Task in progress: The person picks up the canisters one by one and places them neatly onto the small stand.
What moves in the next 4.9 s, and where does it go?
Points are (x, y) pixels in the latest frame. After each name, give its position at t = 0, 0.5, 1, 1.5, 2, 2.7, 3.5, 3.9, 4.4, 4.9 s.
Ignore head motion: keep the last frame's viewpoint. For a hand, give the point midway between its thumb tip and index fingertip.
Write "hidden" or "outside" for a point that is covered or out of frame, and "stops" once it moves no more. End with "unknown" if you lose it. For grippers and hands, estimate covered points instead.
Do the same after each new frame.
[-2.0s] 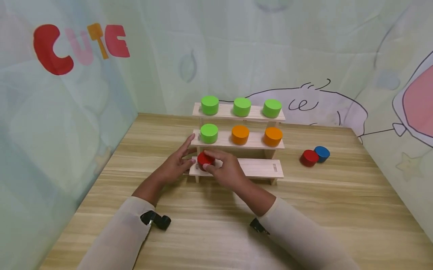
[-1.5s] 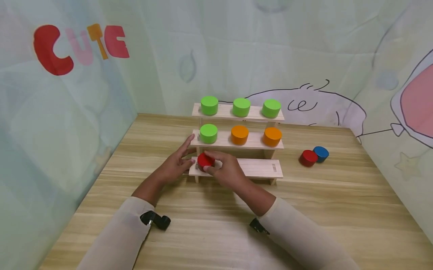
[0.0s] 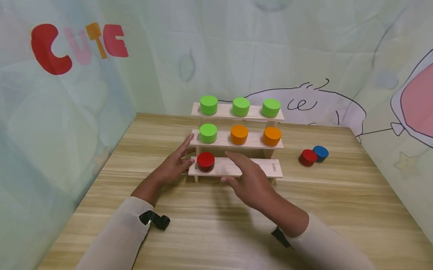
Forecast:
right hand: (216, 166) (240, 156) (265, 145) (283, 135) (288, 134) (293, 144) (296, 155) (297, 155) (298, 155) (297, 150)

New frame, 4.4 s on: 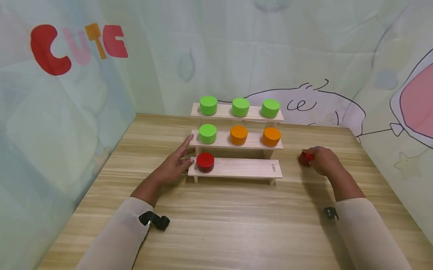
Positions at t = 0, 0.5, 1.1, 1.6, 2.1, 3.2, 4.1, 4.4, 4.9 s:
red round canister: (306, 157) (307, 152) (305, 146) (307, 140) (293, 138) (248, 153) (239, 162) stops
right hand: (298, 156) (296, 150) (294, 143) (296, 137) (282, 136) (237, 151) (229, 159) stops

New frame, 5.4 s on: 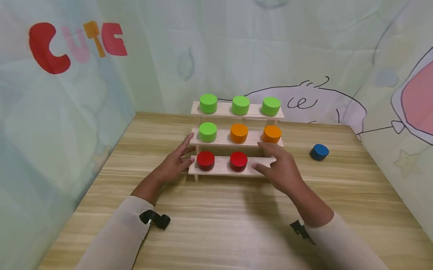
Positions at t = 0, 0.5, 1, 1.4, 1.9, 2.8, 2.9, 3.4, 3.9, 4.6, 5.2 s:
blue round canister: (319, 152) (319, 152) (319, 152) (319, 152) (319, 152) (320, 152) (320, 152) (319, 153) (319, 153) (318, 143) (317, 137)
right hand: (247, 153) (269, 139) (299, 131) (310, 131) (316, 134) (309, 146) (309, 146) (309, 148) (310, 149) (309, 139) (308, 133)

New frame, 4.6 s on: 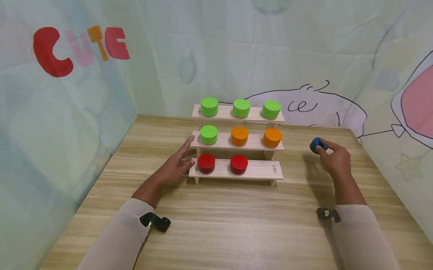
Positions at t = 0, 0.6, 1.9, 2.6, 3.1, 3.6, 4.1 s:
blue round canister: (319, 146) (317, 139) (286, 148) (273, 161) (271, 165) stops
right hand: (310, 142) (308, 136) (277, 145) (265, 159) (263, 162) stops

